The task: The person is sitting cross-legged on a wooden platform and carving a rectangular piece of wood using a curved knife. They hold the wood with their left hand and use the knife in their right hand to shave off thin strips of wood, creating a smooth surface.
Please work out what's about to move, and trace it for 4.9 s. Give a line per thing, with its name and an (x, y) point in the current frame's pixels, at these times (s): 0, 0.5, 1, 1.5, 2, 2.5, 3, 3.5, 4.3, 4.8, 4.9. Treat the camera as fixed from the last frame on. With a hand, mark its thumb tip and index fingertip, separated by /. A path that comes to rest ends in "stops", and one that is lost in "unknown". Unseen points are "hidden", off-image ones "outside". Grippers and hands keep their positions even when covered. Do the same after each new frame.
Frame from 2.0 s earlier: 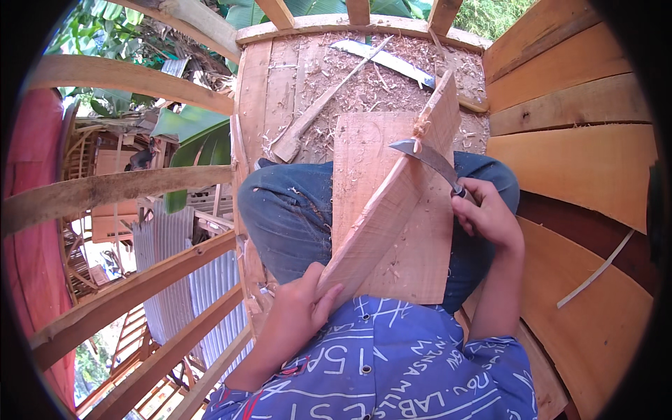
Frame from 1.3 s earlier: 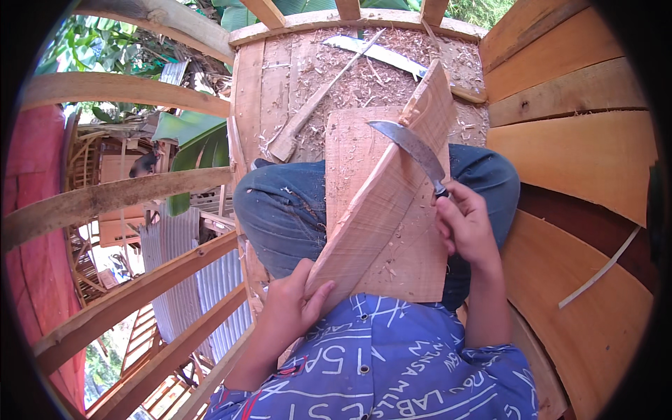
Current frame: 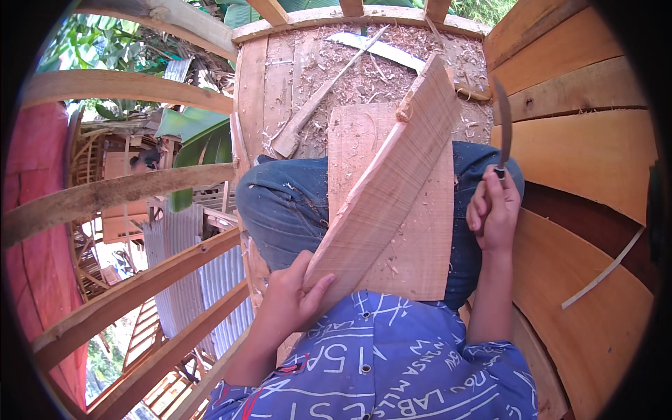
carved wooden plank: (386, 181) (376, 181) (354, 169) (356, 169) (374, 178) (353, 167) (367, 181) (375, 177) (364, 176) (372, 184) (372, 182)
curved knife: (505, 136) (423, 168) (391, 204) (364, 195) (480, 97) (356, 181) (388, 158) (502, 126) (369, 200) (416, 136) (418, 134)
left hand: (332, 276)/(315, 268) (324, 284)/(311, 278) (303, 276)/(290, 279) (307, 281)/(296, 281) (314, 286)/(301, 285) (310, 284)/(297, 284) (323, 294)/(310, 292) (325, 292)/(313, 290) (320, 289)/(310, 284) (331, 296)/(320, 293) (331, 293)/(321, 288)
right hand: (491, 171)/(482, 174) (424, 216)/(422, 215) (407, 227)/(413, 225) (367, 208)/(398, 210) (468, 113)/(478, 143) (364, 198)/(398, 200) (390, 180)/(424, 190) (499, 150)/(496, 175) (371, 215)/(404, 219) (408, 152)/(439, 166) (415, 147)/(441, 164)

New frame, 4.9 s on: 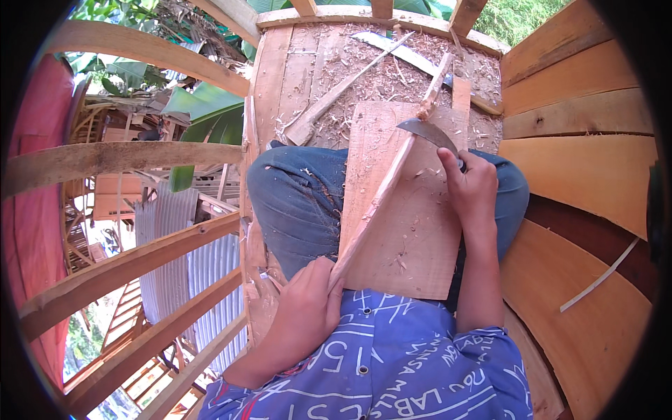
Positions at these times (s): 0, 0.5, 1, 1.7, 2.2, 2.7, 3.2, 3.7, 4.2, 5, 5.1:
carved wooden plank: (393, 176) (403, 176) (409, 206) (435, 190) (416, 181) (402, 179) (398, 186) (394, 182) (398, 181) stops
curved knife: (437, 138) (430, 192) (485, 163) (532, 158) (532, 149) (490, 158) (450, 171) (421, 170) (463, 148) (420, 171) (385, 195)
left hand: (341, 284)/(331, 279) (354, 293)/(355, 248) (377, 300)/(384, 246) (371, 265)/(338, 200) (349, 253)/(350, 234) (326, 259)/(305, 255) (319, 279)/(299, 274) (316, 275)/(290, 275) (317, 273)/(288, 272) (312, 265)/(287, 263) (313, 263)/(288, 261)
right hand: (435, 149)/(455, 169) (426, 202)/(439, 219) (443, 198)/(442, 186) (492, 179)/(484, 215) (498, 173)/(471, 165) (463, 179)/(452, 158) (439, 210)/(448, 195) (435, 213)/(423, 192) (460, 191)/(442, 174) (440, 209)/(416, 199) (420, 227)/(397, 220)

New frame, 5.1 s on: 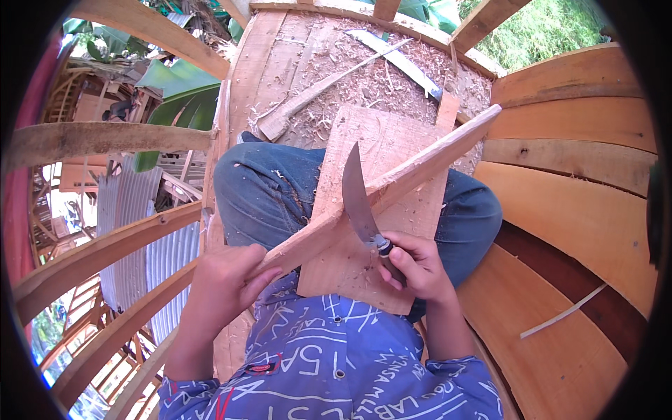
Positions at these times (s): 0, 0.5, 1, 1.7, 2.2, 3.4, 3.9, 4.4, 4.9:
curved knife: (360, 210) (440, 170) (437, 183) (412, 184) (427, 178) (461, 175) (408, 195) (436, 173) (453, 176)
left hand: (279, 273)/(253, 270) (272, 272)/(248, 261) (263, 267)/(244, 254) (267, 262)/(250, 248) (266, 261)/(249, 249) (270, 261)/(254, 246) stops
right hand: (394, 248)/(370, 235) (425, 218)/(410, 195) (433, 223)/(416, 200) (413, 229)/(402, 209) (425, 221)/(415, 199) (454, 206)/(431, 196) (408, 232)/(386, 222) (426, 217)/(416, 195) (438, 219)/(429, 196)

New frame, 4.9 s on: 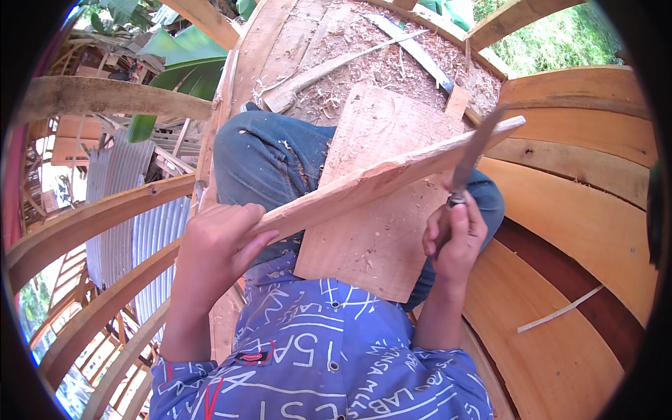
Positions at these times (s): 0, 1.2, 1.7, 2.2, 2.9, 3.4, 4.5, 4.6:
carved wooden plank: (382, 180) (387, 178) (384, 178) (386, 178) (377, 178) (379, 180) (382, 222) (391, 214)
curved knife: (467, 163) (453, 171) (412, 177) (472, 171) (353, 209) (428, 184) (504, 182) (499, 183)
left hand: (273, 237)/(257, 220) (274, 241)/(257, 225) (273, 238)/(256, 221) (274, 238)/(257, 222) (272, 237)/(253, 221) (272, 239)/(254, 224) (282, 302)/(281, 287) (288, 308)/(288, 295)
right hand: (450, 204)/(441, 180) (438, 216)/(436, 191) (421, 221)/(413, 199) (451, 209)/(444, 186) (382, 247)/(378, 227) (428, 225)/(425, 208) (458, 209)/(476, 188) (451, 209)/(470, 188)

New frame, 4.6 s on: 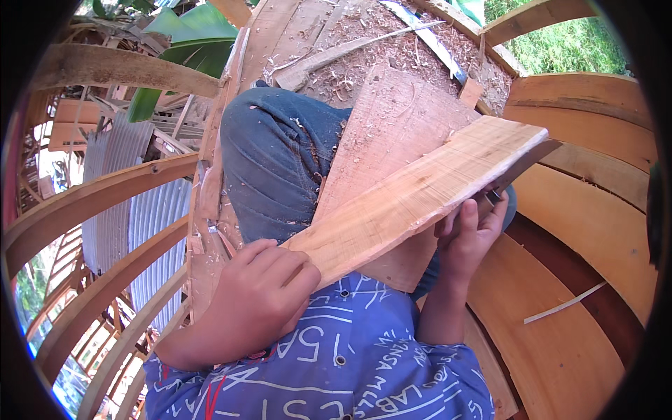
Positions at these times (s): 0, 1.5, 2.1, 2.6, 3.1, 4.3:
carved wooden plank: (412, 197) (420, 145) (417, 148) (414, 145) (407, 135) (412, 136)
curved knife: (514, 173) (414, 227) (410, 220) (519, 200) (427, 193) (511, 154)
left hand: (300, 294)/(302, 280) (338, 248)/(354, 176) (341, 250)/(355, 177) (336, 249)/(351, 179) (346, 245)/(354, 174) (339, 245)/(346, 181)
right hand: (469, 196)/(485, 177) (413, 244)/(423, 237) (413, 233)/(433, 250) (501, 205)/(499, 236) (433, 197)/(460, 220) (499, 162)/(496, 194)

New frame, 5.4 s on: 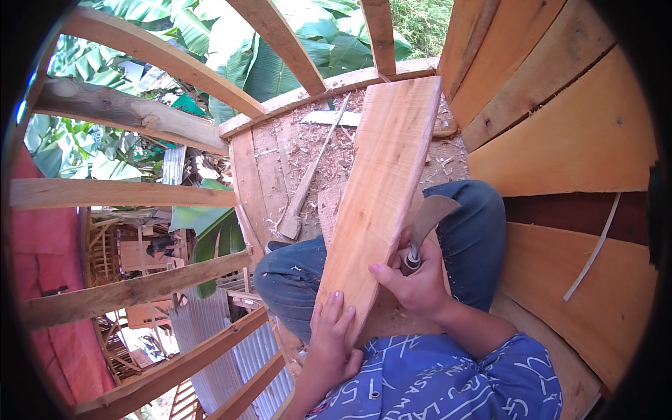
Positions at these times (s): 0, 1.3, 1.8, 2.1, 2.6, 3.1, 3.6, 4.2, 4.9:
carved wooden plank: (378, 205) (358, 248) (364, 247) (368, 246) (369, 251) (360, 244) (363, 246) (352, 242) (348, 238)
curved knife: (424, 226) (390, 266) (420, 210) (416, 237) (463, 156) (404, 240) (470, 117) (407, 180) (403, 172)
right hand: (374, 263)/(380, 244) (394, 276)/(432, 267) (431, 204)/(468, 212) (424, 234)/(463, 237) (453, 176)/(483, 194) (400, 252)/(445, 236) (457, 135)/(487, 165) (406, 181)/(447, 187) (413, 162)/(427, 171)

